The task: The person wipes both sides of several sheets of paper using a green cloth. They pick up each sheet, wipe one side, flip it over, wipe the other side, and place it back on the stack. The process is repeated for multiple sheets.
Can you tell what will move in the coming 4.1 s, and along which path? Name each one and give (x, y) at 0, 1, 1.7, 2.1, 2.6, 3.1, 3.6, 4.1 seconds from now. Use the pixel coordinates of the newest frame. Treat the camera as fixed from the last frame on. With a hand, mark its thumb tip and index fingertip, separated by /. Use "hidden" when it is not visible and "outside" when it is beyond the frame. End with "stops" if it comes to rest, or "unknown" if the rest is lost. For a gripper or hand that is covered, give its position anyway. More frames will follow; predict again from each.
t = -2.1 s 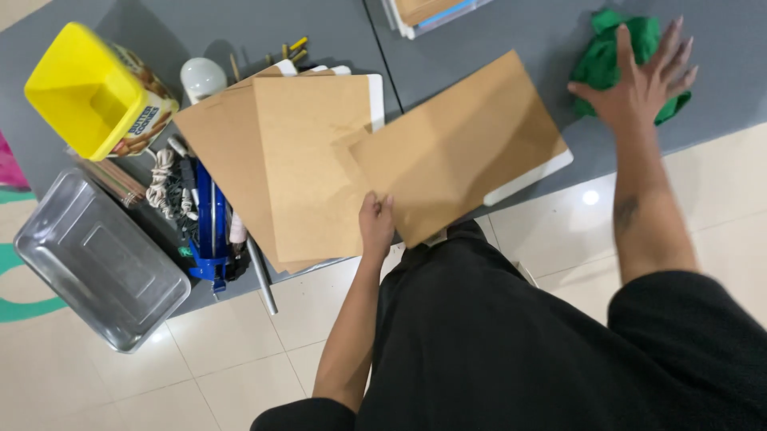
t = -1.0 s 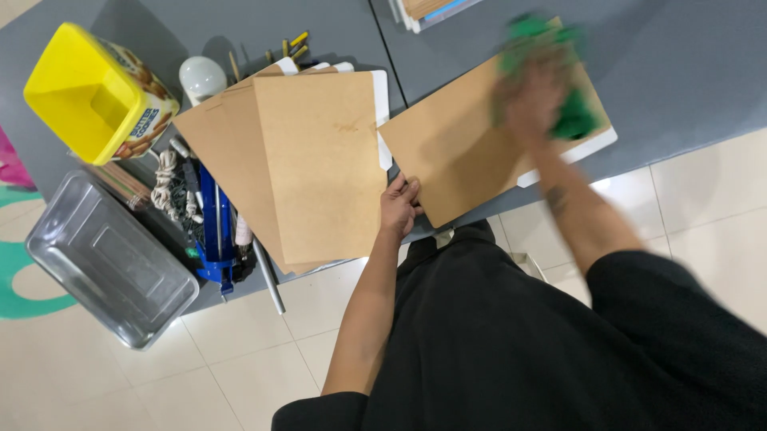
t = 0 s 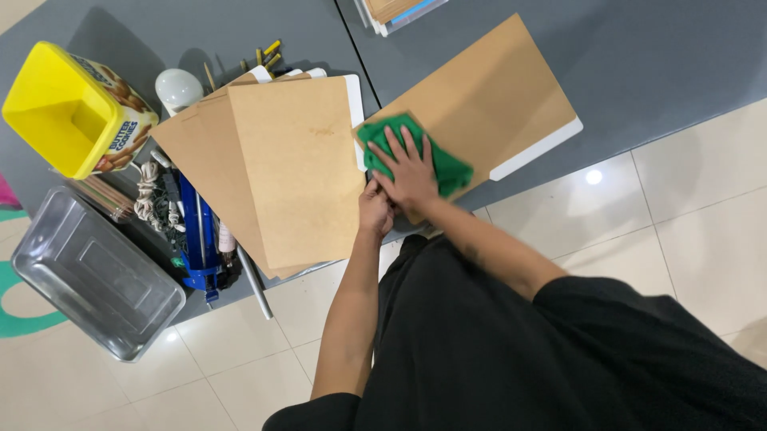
green cloth: (413, 156) (664, 38) (426, 158) (543, 46) (491, 74) (422, 176) (652, 56) (533, 110)
long brown paper folder: (472, 117) (507, 116) (474, 117) (474, 121) (470, 118) (469, 116) (489, 106) (482, 123)
left hand: (389, 182)/(390, 170) (387, 146)/(367, 127) (401, 176)/(384, 148) (404, 173)/(392, 151) (383, 165)/(390, 154) (381, 162)/(385, 148) (391, 164)/(394, 162) (364, 163)/(374, 145)
right hand: (378, 172)/(375, 139) (724, 23)/(675, 35) (412, 194)/(398, 165) (504, 56)/(526, 22) (470, 97)/(478, 65) (407, 190)/(409, 158) (667, 35)/(662, 6) (528, 112)/(528, 69)

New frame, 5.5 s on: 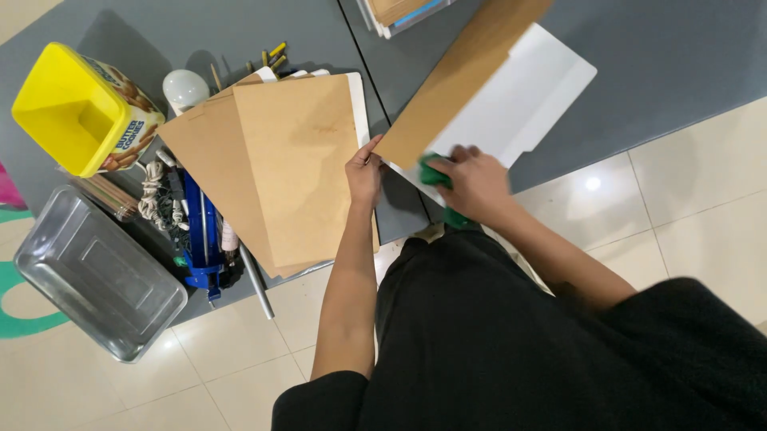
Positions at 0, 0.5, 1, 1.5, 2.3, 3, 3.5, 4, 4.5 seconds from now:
green cloth: (441, 180) (584, 67) (430, 129) (448, 147) (434, 169) (427, 128) (495, 20) (583, 13) (421, 189)
long brown paper folder: (485, 102) (452, 90) (455, 86) (454, 85) (486, 117) (513, 141) (505, 137) (463, 134) (467, 139)
left hand: (379, 152)/(382, 138) (392, 150)/(396, 153) (391, 153)/(395, 155) (390, 150)/(394, 151) (435, 190)/(437, 198) (446, 208)/(449, 216) (442, 206)/(443, 219) (411, 211)/(417, 221) (420, 222)/(419, 209)
right hand: (439, 187)/(429, 167) (556, 69)/(579, 37) (409, 145)/(403, 112) (422, 155)/(430, 121) (419, 193)/(406, 166) (408, 150)/(401, 120) (466, 30)/outside (566, 2)/outside (414, 215)/(398, 191)

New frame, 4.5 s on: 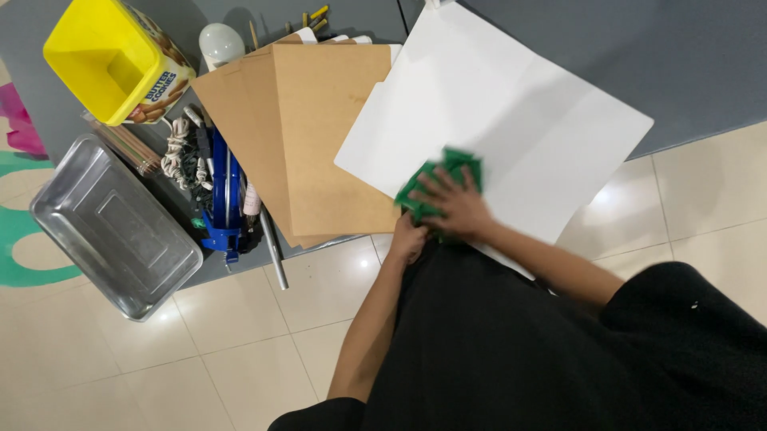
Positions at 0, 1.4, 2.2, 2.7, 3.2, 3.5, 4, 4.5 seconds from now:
green cloth: (440, 189) (654, 87) (660, 107) stops
long brown paper folder: (491, 141) (481, 169) (479, 199) (480, 159) outside outside outside outside
light tan paper folder: (326, 141) (326, 141) (326, 141) (326, 141) (326, 141) (326, 141) (326, 141) (297, 153)
left hand: (434, 221)/(434, 208) (429, 238)/(432, 243) (408, 266)/(409, 243) (425, 246)/(420, 213) (448, 93)/(439, 74) (442, 50)/(420, 14) (424, 17)/outside (322, 188)/(260, 173)
right hand: (429, 214)/(416, 189) (612, 85)/(638, 51) (541, 226)/(523, 214) (546, 206)/(566, 169) (574, 29)/(581, 9) (560, 1)/outside outside (367, 129)/(387, 103)

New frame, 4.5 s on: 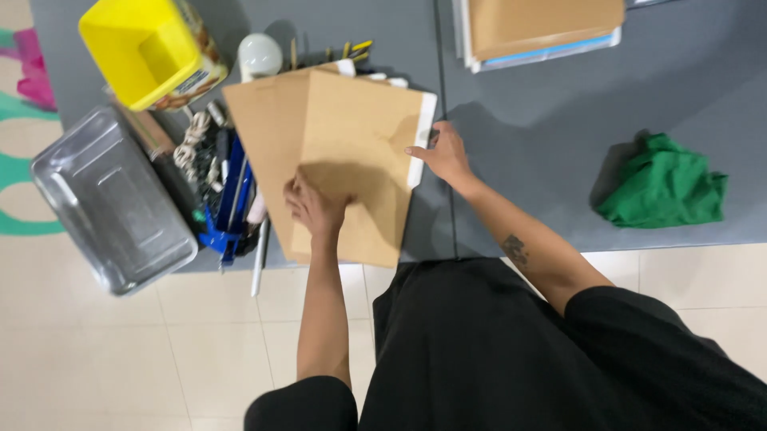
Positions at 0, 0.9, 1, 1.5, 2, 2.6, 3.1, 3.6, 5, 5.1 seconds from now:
green cloth: (663, 186) (663, 186) (663, 186) (663, 186) (644, 176) (655, 175) (490, 165) (573, 178) (735, 231) (631, 206)
light tan paper folder: (360, 165) (383, 220) (430, 231) (547, 234) (558, 188) (560, 186) (569, 189) (564, 186) (651, 228) (598, 213)
left hand: (353, 196)/(298, 167) (319, 194)/(313, 178) (355, 199)/(349, 176) (435, 215)/(432, 199) (444, 208)/(439, 196) (448, 208)/(448, 197) (446, 208)/(449, 195) (448, 206)/(446, 193) (471, 188)/(464, 208) (462, 194)/(460, 209)
right hand: (408, 149)/(432, 129) (453, 176)/(441, 173) (492, 191)/(477, 183) (621, 217)/(668, 214) (652, 177)/(660, 171) (618, 161)/(649, 132) (452, 174)/(463, 138) (543, 160)/(583, 137) (745, 224)/outside (631, 202)/(658, 184)

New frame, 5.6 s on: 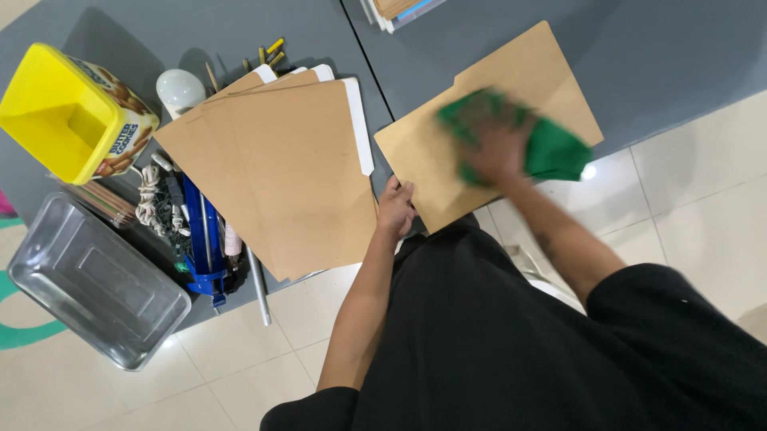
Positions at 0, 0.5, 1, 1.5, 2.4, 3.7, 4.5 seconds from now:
green cloth: (513, 141) (441, 156) (575, 79) (532, 145) (621, 91) (621, 91) (425, 164)
light tan paper folder: (487, 125) (497, 122) (488, 125) (482, 119) (453, 130) (390, 124) (401, 116)
left hand: (411, 182)/(412, 172) (410, 183)/(413, 172) (408, 176)/(416, 171) (398, 176)/(406, 168) (358, 180)/(368, 177) (317, 179)/(325, 187) (345, 178)/(341, 182)
right hand: (458, 143)/(464, 106) (398, 158)/(407, 125) (533, 54)/(556, 14) (489, 143)/(498, 111) (471, 104)/(484, 80) (577, 101)/(645, 58) (409, 191)/(408, 153)

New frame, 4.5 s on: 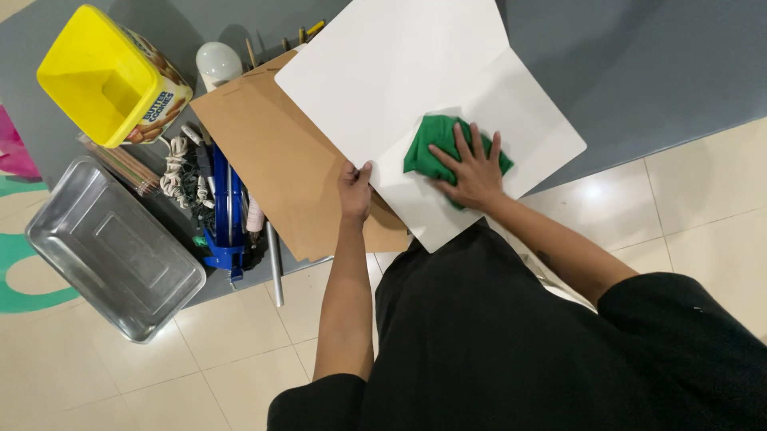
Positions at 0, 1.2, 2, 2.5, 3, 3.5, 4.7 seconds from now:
green cloth: (453, 153) (472, 153) (450, 144) (530, 32) (407, 84) (457, 103) (511, 127)
light tan paper folder: (431, 105) (430, 113) (472, 115) (484, 123) (485, 115) (491, 122) (468, 132)
left hand: (369, 162)/(365, 166) (364, 160)/(363, 175) (405, 174)/(407, 173) (422, 187)/(423, 191) (422, 186)/(424, 187) (421, 185)/(424, 185) (401, 192)/(394, 209)
right hand: (433, 179)/(435, 142) (455, 165)/(474, 139) (440, 162)/(433, 134) (505, 44)/(519, 13) (402, 110)/(390, 79) (447, 123)/(450, 90) (493, 139)/(507, 113)

